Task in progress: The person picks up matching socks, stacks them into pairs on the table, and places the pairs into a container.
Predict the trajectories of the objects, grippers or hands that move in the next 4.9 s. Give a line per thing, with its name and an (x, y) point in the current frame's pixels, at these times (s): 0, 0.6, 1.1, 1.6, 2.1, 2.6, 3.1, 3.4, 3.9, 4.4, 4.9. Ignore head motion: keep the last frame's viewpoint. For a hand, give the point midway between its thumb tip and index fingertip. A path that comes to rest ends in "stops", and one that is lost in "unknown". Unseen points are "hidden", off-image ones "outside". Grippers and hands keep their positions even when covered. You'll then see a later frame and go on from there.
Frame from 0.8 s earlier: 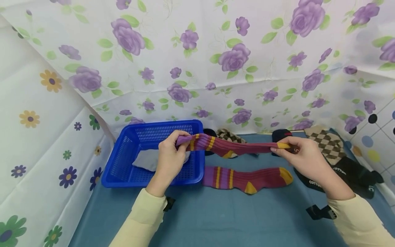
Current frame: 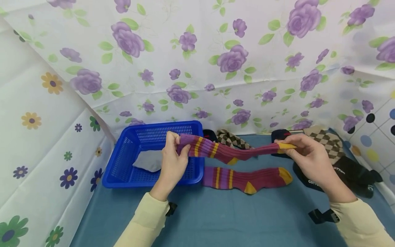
maroon striped sock: (236, 152) (252, 169) (255, 169) (257, 178) (253, 178) stops
left hand: (182, 144) (211, 161) (217, 163) (216, 174) (214, 171) (211, 173) (213, 174) (216, 175) (212, 178) (213, 171) (213, 170)
right hand: (280, 145) (286, 157) (289, 159) (282, 169) (276, 168) (273, 170) (274, 170) (270, 170) (265, 176) (267, 169) (271, 167)

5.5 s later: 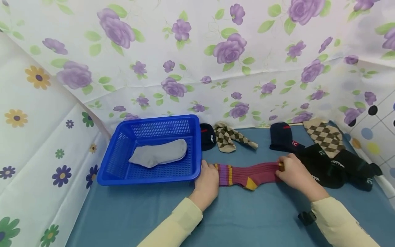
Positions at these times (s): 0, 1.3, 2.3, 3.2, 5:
maroon striped sock: (250, 175) (246, 168) (168, 139) (157, 152) (158, 152)
maroon striped sock: (250, 177) (245, 170) (168, 141) (156, 153) (158, 154)
left hand: (209, 171) (207, 168) (125, 135) (123, 144) unknown
right hand: (272, 166) (269, 154) (203, 129) (179, 143) (179, 155)

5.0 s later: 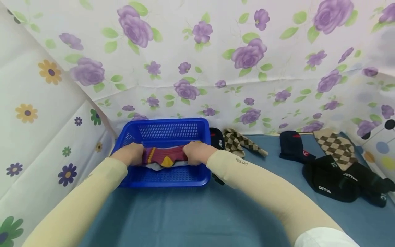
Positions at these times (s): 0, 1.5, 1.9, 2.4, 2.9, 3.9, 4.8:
beige argyle sock: (241, 141) (241, 141) (241, 141) (241, 141) (235, 146) (248, 173) (244, 172)
right hand: (187, 158) (236, 165) (240, 178) (231, 145) (228, 143) (240, 160) (232, 167)

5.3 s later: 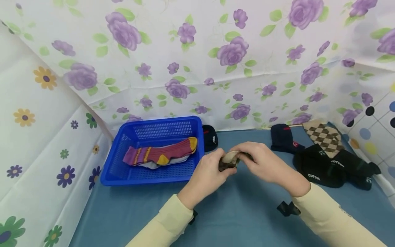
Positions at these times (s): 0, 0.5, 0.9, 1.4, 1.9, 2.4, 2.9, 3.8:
beige argyle sock: (230, 159) (241, 153) (247, 155) (243, 159) (245, 158) (245, 171) stops
left hand: (227, 165) (221, 159) (221, 162) (212, 164) (218, 160) (214, 173) (210, 179) (217, 170)
right hand: (230, 153) (242, 144) (250, 147) (267, 164) (269, 154) (266, 167) (263, 172) (260, 165)

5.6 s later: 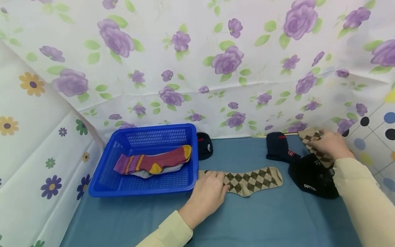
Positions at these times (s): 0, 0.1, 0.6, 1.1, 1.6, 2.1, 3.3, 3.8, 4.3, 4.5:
beige argyle sock: (315, 141) (314, 141) (311, 140) (306, 142) (312, 130) (283, 121) (230, 163) (229, 162) (223, 157) (226, 162)
left hand: (223, 182) (223, 182) (223, 183) (222, 184) (222, 182) (223, 177) (224, 155) (227, 151) (221, 150) (224, 153)

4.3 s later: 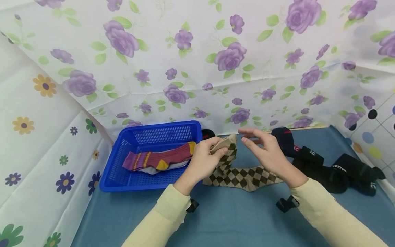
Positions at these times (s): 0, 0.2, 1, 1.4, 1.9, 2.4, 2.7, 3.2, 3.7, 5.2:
beige argyle sock: (226, 152) (230, 157) (248, 139) (234, 148) (229, 145) (234, 146) (244, 154) (249, 171) (249, 174) (247, 176)
left hand: (225, 145) (228, 149) (203, 148) (194, 136) (187, 133) (190, 135) (200, 148) (213, 163) (214, 167) (220, 170)
right hand: (234, 138) (230, 142) (268, 122) (259, 139) (259, 141) (270, 137) (273, 142) (273, 155) (272, 159) (255, 161)

